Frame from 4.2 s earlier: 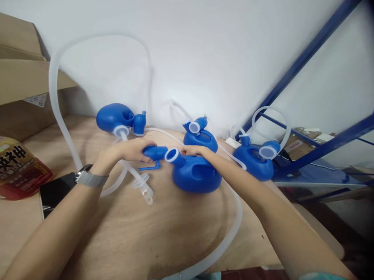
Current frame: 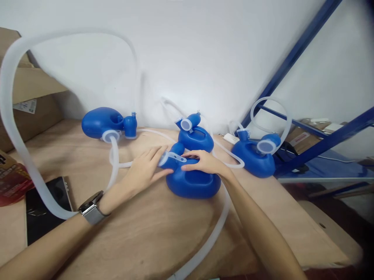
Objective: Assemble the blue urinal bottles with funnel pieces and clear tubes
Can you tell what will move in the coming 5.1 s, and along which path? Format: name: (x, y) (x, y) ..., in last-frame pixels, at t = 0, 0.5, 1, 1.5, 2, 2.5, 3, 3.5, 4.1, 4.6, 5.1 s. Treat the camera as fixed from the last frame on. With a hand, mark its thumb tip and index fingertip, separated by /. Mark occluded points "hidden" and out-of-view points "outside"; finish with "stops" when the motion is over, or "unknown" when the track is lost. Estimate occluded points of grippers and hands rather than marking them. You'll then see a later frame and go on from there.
blue funnel piece with handle: (178, 149) (178, 149) (178, 149) (178, 149) (178, 149) (176, 152) (189, 160) (201, 153) (201, 150) (192, 157) (204, 162)
blue urinal bottle: (193, 180) (193, 179) (192, 182) (191, 187) (191, 187) (147, 188) (161, 192) stops
white plastic ring: hidden hidden hidden hidden (175, 154) (170, 158) (177, 158) (189, 148) (191, 139) (184, 141) hidden
clear tube with bottle cap: (221, 222) (220, 212) (220, 219) (218, 219) (220, 218) (214, 213) stops
clear funnel lid with strap: hidden hidden hidden hidden hidden (153, 156) (153, 156) (164, 146) (183, 130) (191, 134) (208, 146)
left hand: (172, 169)/(169, 147) (171, 167)/(173, 146) (177, 162)/(176, 155) (174, 157)/(173, 159) (173, 156)/(166, 160) (134, 157)/(138, 152) (164, 154)/(162, 151) unknown
right hand: (181, 168)/(179, 155) (178, 170)/(179, 157) (183, 170)/(177, 156) (172, 165)/(170, 161) (172, 165)/(170, 162) (179, 165)/(180, 162) (186, 144)/(190, 149) (202, 134)/(201, 141) (203, 132)/(204, 138) (199, 128)/(200, 128) (225, 117)/(199, 133)

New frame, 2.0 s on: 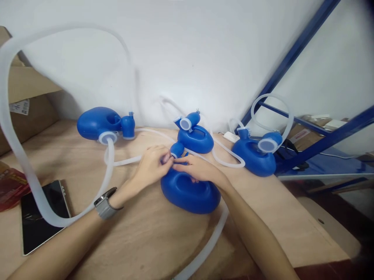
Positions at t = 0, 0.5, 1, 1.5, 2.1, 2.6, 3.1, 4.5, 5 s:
blue funnel piece with handle: (177, 149) (175, 152) (189, 161) (201, 154) (200, 152) (192, 160) (204, 167) (194, 165) (195, 162)
blue urinal bottle: (191, 191) (145, 192) (160, 196) stops
white plastic ring: (174, 156) (169, 159) (175, 159) (188, 149) (190, 140) (183, 144) hidden hidden hidden
clear tube with bottle cap: (221, 224) (215, 218) stops
clear funnel lid with strap: hidden (151, 158) (151, 158) (162, 148) (181, 131) (189, 139) (209, 157) (190, 149) (172, 143)
left hand: (172, 157)/(164, 162) (131, 160)/(136, 153) (162, 155)/(160, 151) unknown
right hand: (171, 167)/(169, 164) (178, 165)/(180, 162) (185, 145)/(189, 150) (201, 134)/(201, 141) (202, 133)/(203, 138) (198, 130)/(199, 129) (226, 118)/(198, 134) (195, 148)/(199, 150) (195, 159)/(198, 158)

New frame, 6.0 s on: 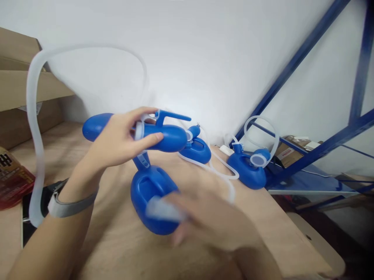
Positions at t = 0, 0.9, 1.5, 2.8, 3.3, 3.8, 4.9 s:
blue funnel piece with handle: (164, 138) (167, 139) (189, 153) hidden (193, 173) (155, 122) (179, 134)
white plastic ring: (139, 132) (140, 131) (161, 149) hidden (158, 183) (121, 123) (150, 132)
clear tube with bottle cap: (203, 169) (201, 153) (214, 163) (250, 154) (223, 154) (242, 136) (244, 135)
clear funnel lid with strap: (138, 128) (139, 128) (162, 148) hidden (167, 209) (119, 115) (150, 125)
left hand: (162, 135)/(160, 114) (163, 135)/(160, 119) (186, 165)/(195, 139) unknown

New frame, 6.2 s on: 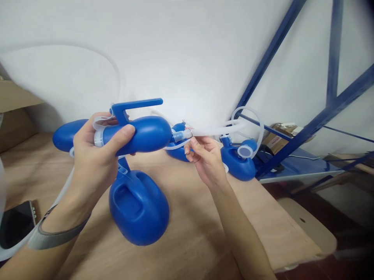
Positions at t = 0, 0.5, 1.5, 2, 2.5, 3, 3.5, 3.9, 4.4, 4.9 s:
blue funnel piece with handle: (139, 135) (142, 137) (141, 137) (125, 130) (56, 176) (116, 179) (134, 178) (120, 227) (104, 143) (81, 115)
blue urinal bottle: (139, 207) (139, 207) (139, 207) (139, 207) (139, 207) (138, 214) (134, 239) outside (114, 175) (94, 138)
white plastic ring: (99, 138) (104, 138) (102, 138) (85, 129) (91, 169) (95, 197) (106, 184) (78, 239) (81, 145) (62, 114)
clear tube with bottle cap: (216, 131) (213, 134) (210, 133) (207, 128) (178, 198) (137, 199) (138, 236) hidden (167, 184) (126, 143)
clear funnel lid with strap: (97, 130) (103, 133) (100, 130) (83, 122) (91, 147) (98, 168) (103, 184) (75, 238) (79, 146) (61, 114)
small metal hose clamp: (191, 135) (187, 137) (178, 139) (162, 133) (106, 163) (138, 165) (159, 167) (158, 212) (128, 137) (101, 111)
blue urinal bottle: (177, 153) (177, 153) (177, 153) (177, 153) (177, 153) (177, 153) (177, 153) (177, 153) (177, 153) (176, 145)
assembled blue urinal bottle with funnel and tube: (68, 136) (68, 136) (68, 136) (68, 136) (68, 136) (68, 136) (68, 136) (68, 136) (68, 136) (62, 116)
left hand: (137, 128)/(121, 122) (139, 123)/(125, 123) (139, 127)/(131, 126) (128, 123)/(113, 115) (67, 212)/(71, 205) (115, 199)/(125, 204) (122, 204)/(148, 194) outside/(141, 246) (121, 176)/(122, 166) (102, 142)/(100, 140)
right hand: (189, 137)/(187, 135) (186, 140)/(189, 140) (179, 145)/(177, 139) (167, 155)/(165, 141) (187, 142)/(204, 116) (143, 220)/(140, 180) (153, 229)/(135, 211) outside/(125, 257) (181, 167)/(177, 145) (182, 146)/(186, 138)

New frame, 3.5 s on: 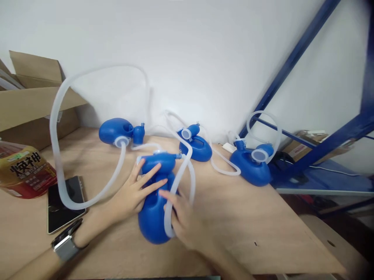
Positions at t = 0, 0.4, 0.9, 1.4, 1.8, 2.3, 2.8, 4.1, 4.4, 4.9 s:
blue funnel piece with handle: (159, 163) (154, 189) (134, 136) (117, 113) (120, 118) (114, 128) stops
blue urinal bottle: (155, 212) (151, 252) (139, 164) (124, 132) (127, 136) (135, 153) stops
white plastic ring: (140, 164) (129, 191) (119, 136) (104, 112) (109, 117) (103, 132) stops
clear tube with bottle cap: (176, 180) (185, 230) (182, 173) (147, 139) (160, 133) (155, 107) stops
clear funnel lid with strap: (138, 164) (127, 190) (118, 136) (103, 112) (108, 118) (101, 133) stops
small metal hose clamp: (179, 156) (180, 180) (152, 132) (130, 110) (133, 114) (126, 121) stops
blue urinal bottle: (197, 149) (197, 149) (197, 149) (191, 150) (194, 163) (197, 179) (208, 175) stops
blue funnel piece: (192, 131) (192, 131) (192, 131) (192, 135) (194, 143) (191, 151) (191, 141) (193, 143) (193, 144) (197, 148)
clear tube with bottle cap: (233, 166) (233, 166) (233, 166) (231, 162) (240, 171) (249, 184) (279, 187) (276, 186) (275, 189) (274, 197)
clear funnel lid with strap: (186, 134) (186, 134) (186, 134) (184, 139) (187, 149) (183, 156) hidden (180, 141) (179, 140) (182, 141)
assembled blue urinal bottle with funnel and tube: (116, 131) (116, 131) (116, 131) (103, 114) (102, 120) (84, 126) stops
left hand: (144, 187)/(166, 180) (146, 242)/(162, 215) (143, 166)/(143, 158) (128, 137)/(127, 135) (136, 139)/(135, 138) (189, 161)/(184, 148) (179, 148)/(189, 133) (186, 134)/(180, 142) (181, 131)/(179, 146) (183, 134)/(183, 124)
right hand: (169, 209)/(157, 191) (164, 248)/(151, 219) (194, 163)/(192, 143) (195, 145)/(199, 139) (197, 158)/(206, 143) (198, 167)/(203, 152) (192, 157)/(203, 141) (191, 147)/(196, 131) (188, 148)/(193, 132) (198, 164)/(201, 133)

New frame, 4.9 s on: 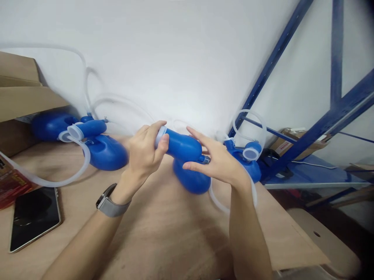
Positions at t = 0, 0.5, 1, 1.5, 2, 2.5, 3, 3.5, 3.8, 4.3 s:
blue funnel piece: (182, 146) (176, 145) (206, 143) (192, 148) (205, 149) (183, 144) (155, 126) (152, 123) (157, 127) (161, 136)
clear tube with bottle cap: (254, 191) (256, 179) (225, 204) (223, 202) (227, 205) (251, 179) (259, 172) (256, 173) (258, 175) (261, 176)
clear funnel lid with strap: (160, 138) (141, 128) (142, 158) (144, 172) stops
white plastic ring: (162, 138) (155, 137) (187, 134) (174, 145) (153, 147) (144, 172) stops
left hand: (164, 131)/(165, 122) (135, 114)/(143, 117) (151, 149)/(147, 147) (173, 153)/(172, 149) (157, 157)/(150, 158) (159, 151)/(161, 146) (151, 119)/(149, 127) (148, 114)/(146, 125) (154, 117)/(144, 118) (155, 119)/(150, 134)
right hand: (181, 162)/(185, 130) (180, 158)/(178, 132) (209, 155)/(205, 133) (196, 157)/(193, 136) (207, 157)/(204, 138) (188, 153)/(188, 132) (187, 144)/(183, 138) (192, 137)/(188, 136) (183, 143)/(180, 127) (178, 147)/(188, 151)

